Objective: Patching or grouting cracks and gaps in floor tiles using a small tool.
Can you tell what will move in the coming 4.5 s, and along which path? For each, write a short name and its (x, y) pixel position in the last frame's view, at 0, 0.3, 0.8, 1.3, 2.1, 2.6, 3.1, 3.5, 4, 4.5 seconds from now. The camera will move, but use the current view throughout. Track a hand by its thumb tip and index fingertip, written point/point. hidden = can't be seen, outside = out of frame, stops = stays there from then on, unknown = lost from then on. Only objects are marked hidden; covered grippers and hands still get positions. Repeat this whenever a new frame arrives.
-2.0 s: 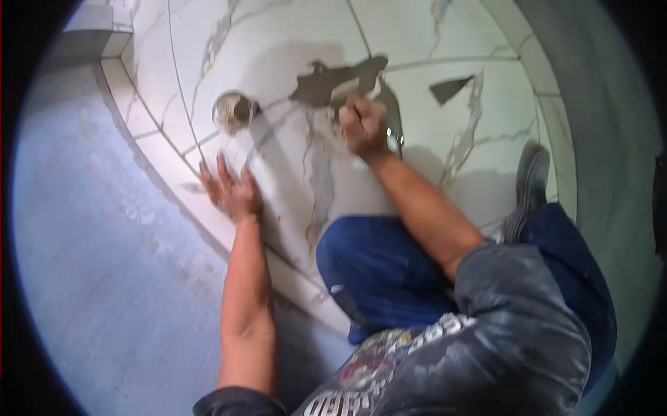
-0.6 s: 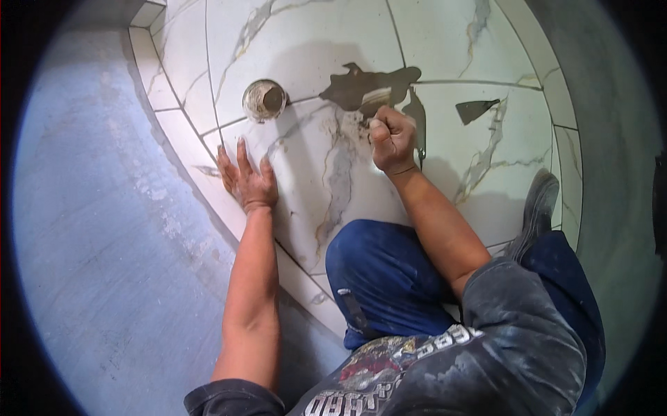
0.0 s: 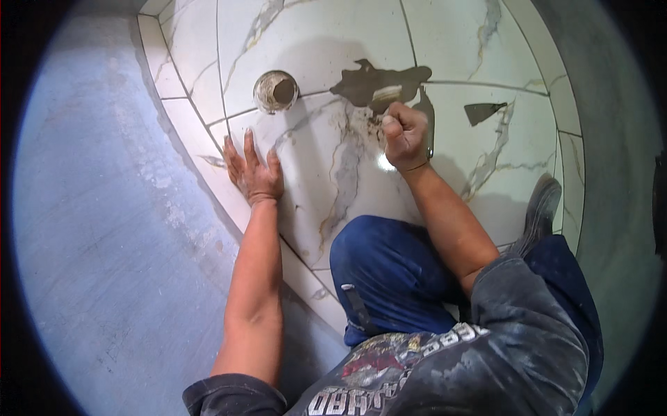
right hand: (389, 110)/(400, 125) (390, 104)/(399, 122) (393, 97)/(397, 111) (389, 95)/(390, 108) (383, 98)/(391, 109) (400, 105)/(402, 119) (410, 46)/(414, 62) (392, 64)/(399, 79) (382, 74)/(386, 85) (376, 78)/(385, 90)

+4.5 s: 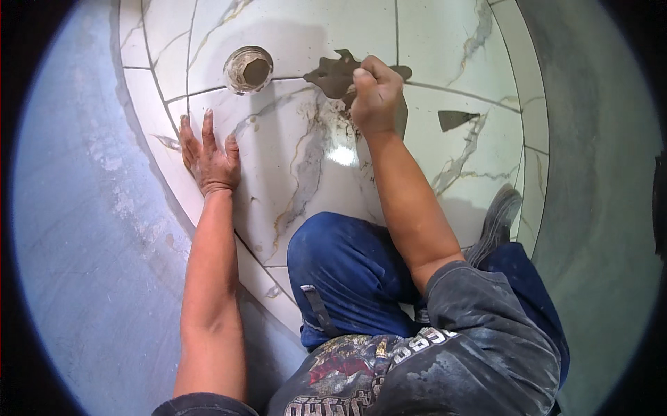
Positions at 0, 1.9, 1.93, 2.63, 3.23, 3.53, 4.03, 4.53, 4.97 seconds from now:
small clear plastic cup of grout: (249, 70) (249, 70) (249, 70) (249, 70) (300, 57) (329, 58) (339, 66) (379, 68) (386, 69)
left hand: (232, 135)/(209, 110) (236, 135)/(214, 109) (236, 135)/(214, 109) (246, 119)/(209, 91) (318, 73)/(299, 33) (332, 68)/(335, 31) (332, 76)/(343, 44) (361, 72)/(381, 52) (370, 73)/(390, 53)
right hand: (357, 72)/(363, 85) (380, 72)/(381, 87) (379, 72)/(380, 87) (374, 73)/(373, 87) (389, 76)/(387, 86) (456, 87)/(452, 100) (461, 87)/(454, 99) (487, 107)/(478, 118) (485, 111)/(477, 122)

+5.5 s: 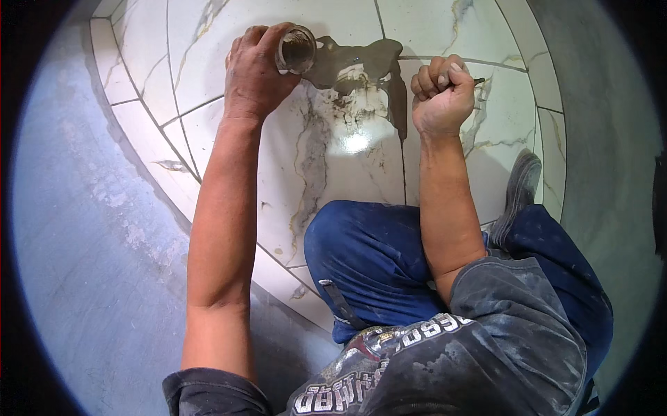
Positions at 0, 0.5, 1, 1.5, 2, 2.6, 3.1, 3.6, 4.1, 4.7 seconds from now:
small clear plastic cup of grout: (293, 50) (283, 58) (286, 58) (265, 53) (230, 60) stops
left hand: (297, 67)/(291, 25) (285, 70)/(286, 34) (287, 70)/(290, 37) (275, 68)/(262, 32) (256, 75)/(217, 57) (224, 134)/(194, 119) (226, 134)/(197, 118) (225, 135)/(196, 118) (219, 139)/(192, 121) (214, 138)/(186, 123)
right hand: (452, 67)/(448, 82) (454, 68)/(448, 82) (453, 65)/(448, 82) (396, 67)/(395, 84) (352, 69)/(356, 81) (353, 67)/(361, 82) (357, 74)/(360, 87) (354, 78)/(355, 90) (340, 78)/(348, 89) (350, 87)/(357, 98)

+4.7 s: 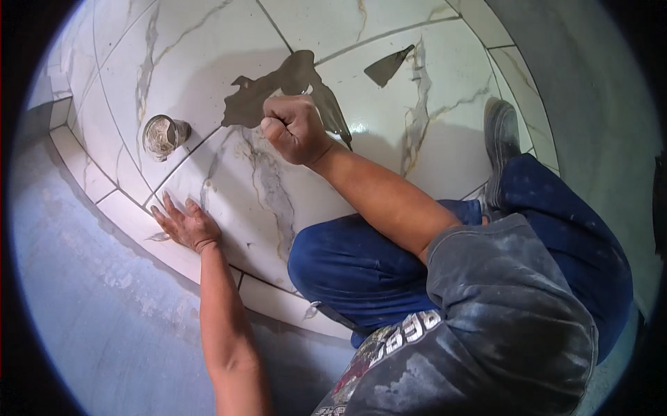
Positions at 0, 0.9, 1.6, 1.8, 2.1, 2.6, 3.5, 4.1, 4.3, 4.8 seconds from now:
right hand: (270, 117)/(284, 122) (265, 113)/(277, 120) (272, 92)/(283, 102) (267, 104)/(277, 111) (265, 103)/(278, 111) (260, 96)/(275, 105) (265, 94)/(280, 102) (258, 102)/(276, 109) (265, 104)/(282, 110) (279, 92)/(294, 101)

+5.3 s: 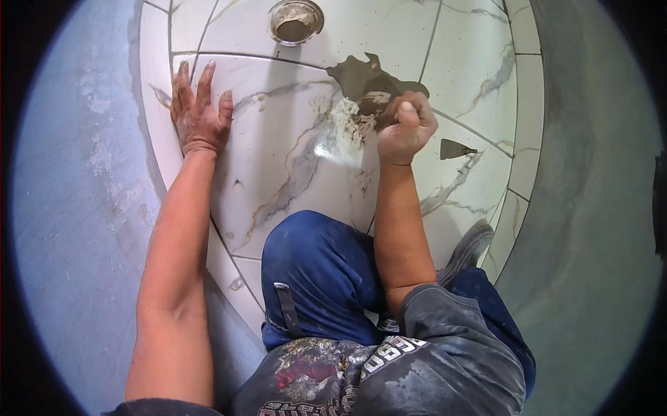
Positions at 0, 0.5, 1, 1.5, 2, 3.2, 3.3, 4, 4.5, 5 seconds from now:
right hand: (396, 102)/(389, 112) (399, 92)/(393, 101) (402, 97)/(395, 107) (391, 88)/(384, 97) (392, 89)/(388, 98) (413, 98)/(400, 104) (397, 90)/(387, 96) (394, 89)/(387, 98) (415, 102)/(403, 105) (398, 91)/(389, 97)

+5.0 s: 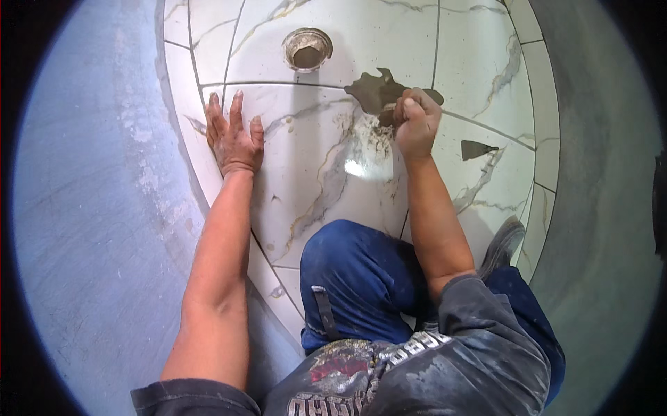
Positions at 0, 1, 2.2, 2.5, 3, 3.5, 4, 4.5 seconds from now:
left hand: (256, 120)/(238, 93) (240, 119)/(224, 94) (241, 118)/(224, 93) (239, 120)/(220, 96) (238, 122)/(222, 95) stops
right hand: (409, 99)/(403, 106) (389, 99)/(386, 106) (387, 101)/(384, 110) (385, 104)/(383, 113) (386, 101)/(385, 111) (385, 96)/(382, 105) (389, 88)/(387, 101) (392, 89)/(390, 103)

